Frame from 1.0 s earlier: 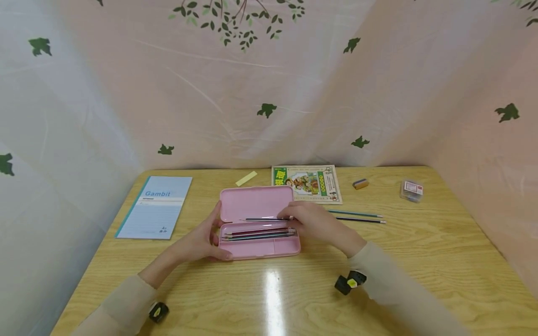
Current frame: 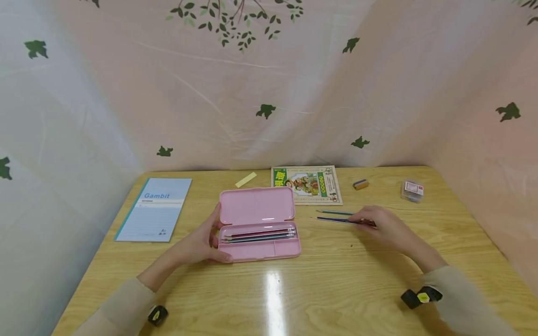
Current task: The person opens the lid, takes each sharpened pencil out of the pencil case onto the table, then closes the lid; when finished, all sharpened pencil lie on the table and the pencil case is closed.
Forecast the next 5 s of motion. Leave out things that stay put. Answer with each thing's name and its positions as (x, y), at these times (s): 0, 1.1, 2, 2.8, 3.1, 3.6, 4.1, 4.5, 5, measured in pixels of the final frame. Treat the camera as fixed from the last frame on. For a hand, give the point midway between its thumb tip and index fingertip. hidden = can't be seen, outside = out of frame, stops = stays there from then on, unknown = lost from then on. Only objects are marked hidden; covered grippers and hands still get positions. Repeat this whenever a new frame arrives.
dark blue pencil: (349, 221) (356, 226) stops
right hand: (352, 224) (364, 227) (364, 228) (360, 228) (357, 222) (335, 213) (302, 216) (283, 223) (271, 231)

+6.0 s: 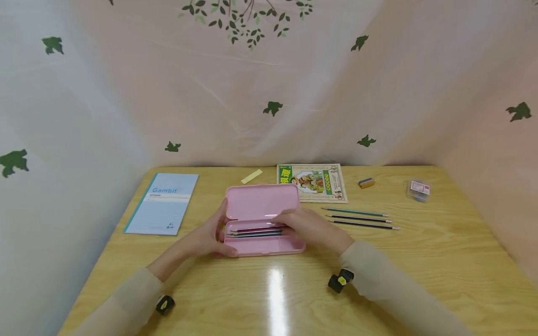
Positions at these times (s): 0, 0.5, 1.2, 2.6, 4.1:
red pencil with eraser tip: (263, 231) (263, 231) (263, 231) (265, 230) (281, 219)
right hand: (276, 227) (276, 229) (275, 228) (278, 229) (303, 221)

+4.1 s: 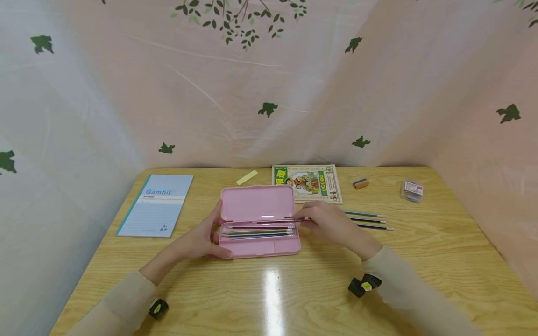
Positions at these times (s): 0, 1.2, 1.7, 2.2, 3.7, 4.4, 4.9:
red pencil with eraser tip: (276, 220) (364, 230) stops
right hand: (298, 222) (375, 234) (373, 237) (372, 236) (364, 223) (316, 216) (284, 222)

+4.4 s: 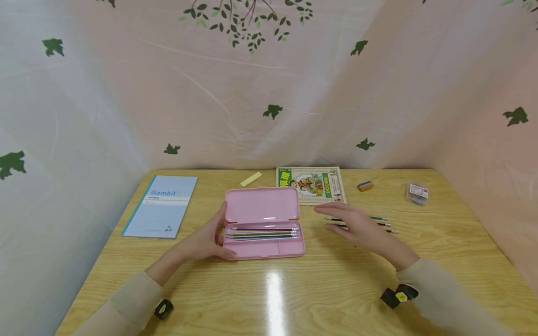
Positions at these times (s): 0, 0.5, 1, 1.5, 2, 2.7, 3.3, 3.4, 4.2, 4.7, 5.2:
teal pencil: (261, 236) (261, 236) (261, 236) (261, 236) (261, 236) (261, 236) (261, 236) (261, 236) (263, 233) (262, 232) (266, 225)
right hand: (320, 219) (289, 224) (278, 227) (275, 232) (274, 231) (274, 233) (274, 233) (274, 233) (275, 228) (275, 229) (278, 225)

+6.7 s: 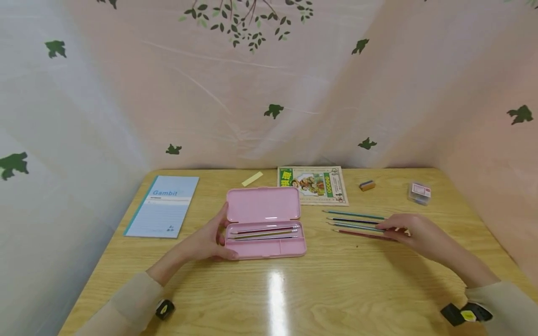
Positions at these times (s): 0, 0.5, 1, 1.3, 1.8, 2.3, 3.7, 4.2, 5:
teal pencil: (363, 225) (370, 243) stops
right hand: (382, 233) (387, 249) (386, 248) (385, 247) (385, 246) (378, 244) (285, 232) stops

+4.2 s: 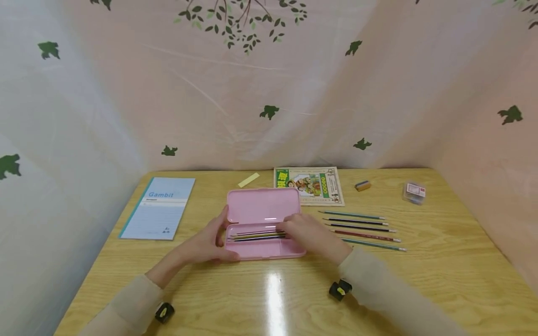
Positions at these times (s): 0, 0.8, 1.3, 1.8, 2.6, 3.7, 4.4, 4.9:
red and black pencil: (264, 233) (264, 237) (273, 223) (324, 217) (368, 249) stops
right hand: (282, 234) (281, 234) (294, 226) (345, 227) (387, 255) (387, 252) (387, 251) (364, 237)

